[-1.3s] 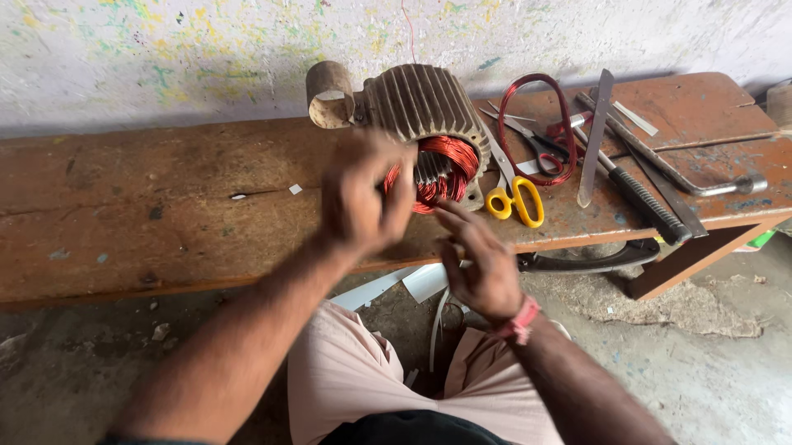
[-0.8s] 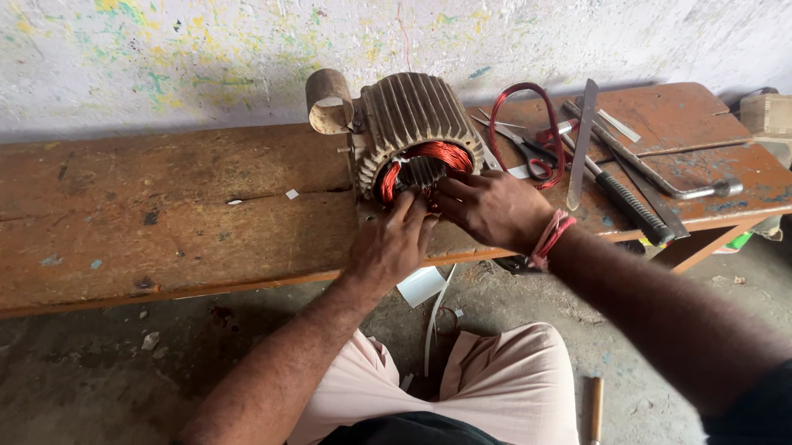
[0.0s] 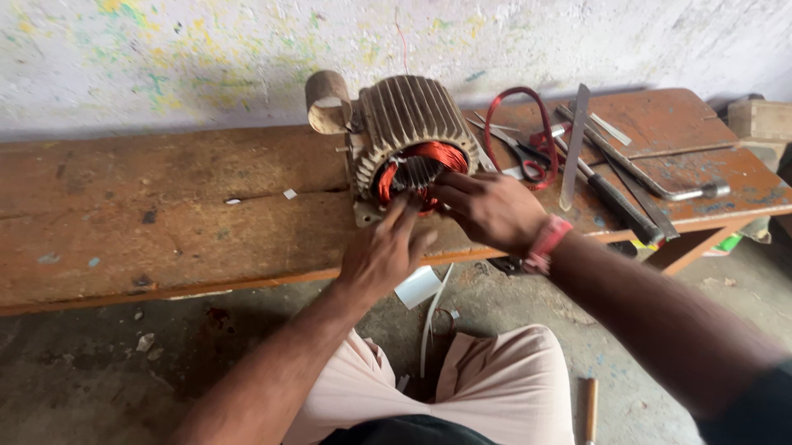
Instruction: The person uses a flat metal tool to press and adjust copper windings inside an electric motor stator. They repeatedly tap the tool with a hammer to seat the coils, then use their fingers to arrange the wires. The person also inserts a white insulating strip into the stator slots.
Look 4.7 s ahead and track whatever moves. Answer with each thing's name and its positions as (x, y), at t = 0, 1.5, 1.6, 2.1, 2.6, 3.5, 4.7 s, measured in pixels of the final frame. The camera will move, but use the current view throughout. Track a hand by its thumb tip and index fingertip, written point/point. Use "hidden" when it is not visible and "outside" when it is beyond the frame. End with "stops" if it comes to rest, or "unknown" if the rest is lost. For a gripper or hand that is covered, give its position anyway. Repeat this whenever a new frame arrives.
ribbed motor stator with copper windings: (415, 138) (415, 138) (415, 138) (415, 138) (416, 140) (403, 140) (396, 147)
left hand: (427, 232)/(414, 205) (420, 230)/(438, 185) (426, 223)/(441, 184) (424, 232)/(413, 198) (404, 192)/(344, 156) (375, 187)/(359, 152) (381, 137)/(344, 106)
right hand: (449, 207)/(434, 189) (436, 215)/(432, 201) (441, 216)/(436, 204) (450, 228)/(441, 210) (529, 177)/(523, 163) (454, 85)/(441, 102) (456, 137)/(443, 151)

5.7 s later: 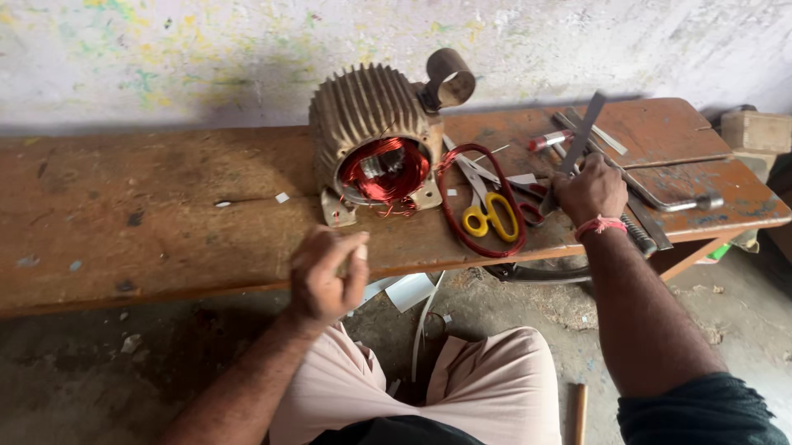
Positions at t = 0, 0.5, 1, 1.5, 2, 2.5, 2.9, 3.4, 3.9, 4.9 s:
long flat metal tool: (577, 148) (591, 161) (497, 292) (454, 243) (433, 226) (451, 208) (433, 239) (432, 275) (443, 279) (419, 288)
left hand: (358, 250)/(363, 238) (429, 241)/(419, 201) (358, 214)/(334, 198) (403, 240)/(373, 214) (415, 201)/(401, 183) (391, 189)/(393, 181) (391, 191)/(398, 211) (384, 190)/(392, 203) (388, 194)/(397, 198) (390, 198)/(396, 189)
right hand: (557, 180)/(587, 169) (487, 196)/(493, 194) (457, 235)/(456, 233) (407, 179)/(409, 169) (398, 167)/(396, 171) (405, 159)/(403, 177) (401, 183)/(400, 198) (408, 211)/(409, 229) (413, 206)/(404, 183) (404, 216)/(399, 203)

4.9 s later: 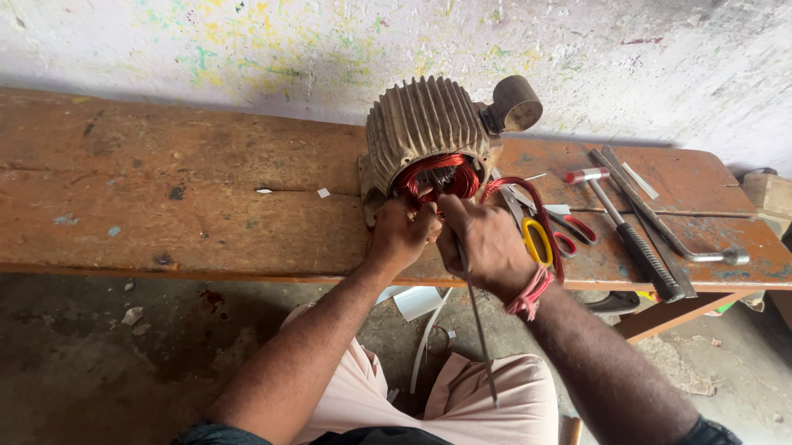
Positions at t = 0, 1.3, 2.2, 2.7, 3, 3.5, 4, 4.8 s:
long flat metal tool: (474, 303) (498, 239) (559, 293) (449, 266) (481, 286) (495, 305) (577, 248) (614, 171)
left hand: (429, 206)/(434, 197) (428, 205)/(436, 198) (428, 207)/(437, 208) (424, 210)/(423, 228) (428, 208)/(428, 222) (428, 207)/(431, 219) (428, 210)/(434, 194) (429, 211)/(435, 206)
right hand: (447, 226)/(443, 213) (454, 189)/(447, 181) (493, 223)/(478, 208) (428, 198)/(434, 190) (448, 214)/(446, 203) (462, 239)/(451, 217) (490, 213)/(474, 203) (586, 188)/(584, 179)

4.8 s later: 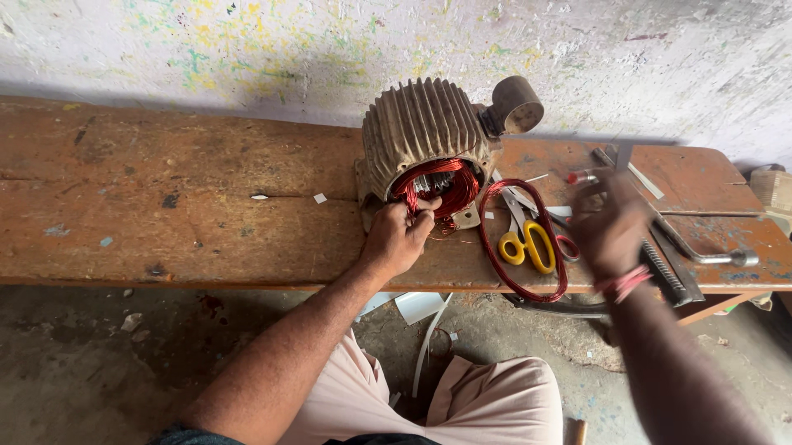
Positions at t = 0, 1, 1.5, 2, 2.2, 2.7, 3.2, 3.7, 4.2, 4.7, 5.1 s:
long flat metal tool: (618, 173) (611, 205) stops
left hand: (429, 215)/(435, 209) (421, 217)/(424, 226) (402, 201)/(405, 224) (406, 210)/(410, 208) (411, 239)/(415, 195) (424, 242)/(436, 187) (432, 235)/(433, 212) (409, 238)/(413, 231) (413, 207)/(366, 158) (412, 176)/(374, 146) (408, 173)/(370, 145)
right hand: (590, 189)/(587, 180) (425, 238)/(424, 186) (417, 227)/(431, 187) (433, 234)/(439, 205) (426, 239)/(438, 198) (442, 245)/(440, 206) (443, 233)/(437, 202) (439, 218)/(433, 201) (464, 238)/(461, 208) (431, 238)/(425, 186) (415, 234)/(422, 175)

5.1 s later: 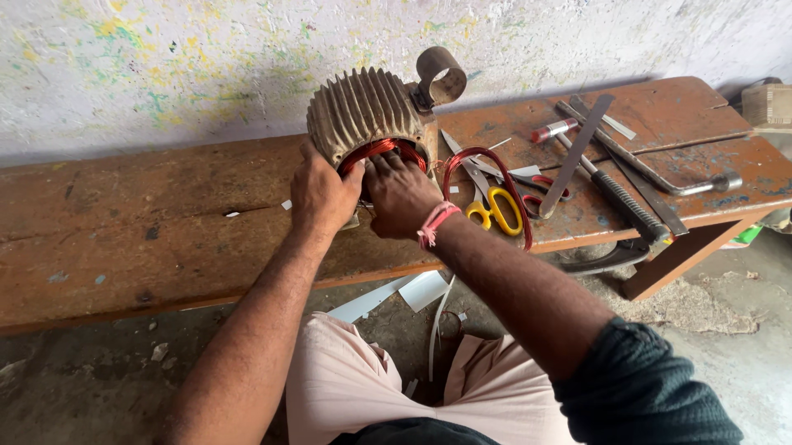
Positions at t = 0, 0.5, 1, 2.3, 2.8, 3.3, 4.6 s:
white insulating strip: (619, 126) (619, 126) (619, 126) (594, 113) (612, 97) (439, 219) (415, 266)
left hand: (356, 164)/(315, 144) (359, 162)/(315, 145) (356, 179)/(306, 143) (290, 207)/(284, 202) (280, 209)/(276, 204) (443, 237)/(439, 216) (416, 264)/(411, 260)
right hand: (376, 221)/(373, 163) (390, 209)/(380, 173) (409, 225)/(417, 183) (607, 121)/(600, 116) (609, 115)/(615, 110) (474, 221)/(468, 226) (425, 273)/(425, 266)

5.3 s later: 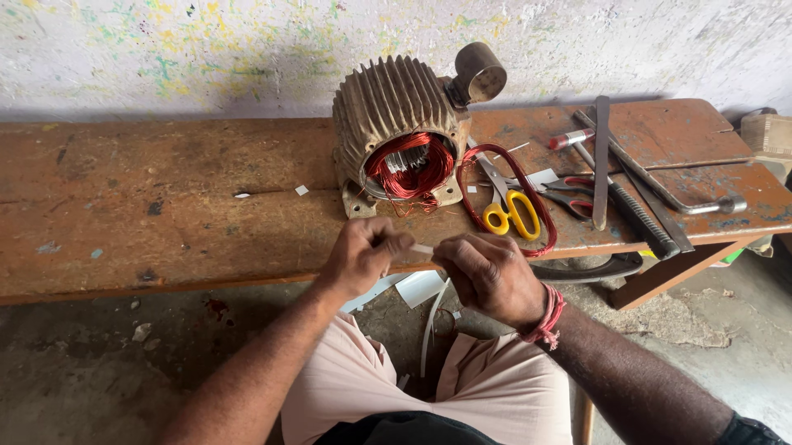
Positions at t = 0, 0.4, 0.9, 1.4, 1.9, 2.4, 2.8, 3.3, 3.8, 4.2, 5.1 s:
white insulating strip: (421, 248) (414, 166) (408, 170) (410, 169) (411, 167) (410, 168) (413, 165) (411, 166) (408, 162) hidden hidden
left hand: (410, 241)/(396, 252) (409, 226)/(395, 192) (410, 232)/(405, 187) (409, 232)/(405, 185) (405, 219)/(396, 196) (402, 219)/(405, 207) (387, 209)/(391, 197) (347, 62)/(345, 71) (361, 82)/(354, 91) (367, 94)/(357, 101) (368, 103)/(357, 111)
right hand: (443, 262)/(441, 252) (436, 194)/(420, 171) (425, 204)/(414, 177) (424, 207)/(413, 179) (419, 198)/(411, 167) (419, 205)/(413, 170) (421, 204)/(417, 167) (421, 201)/(414, 169) stops

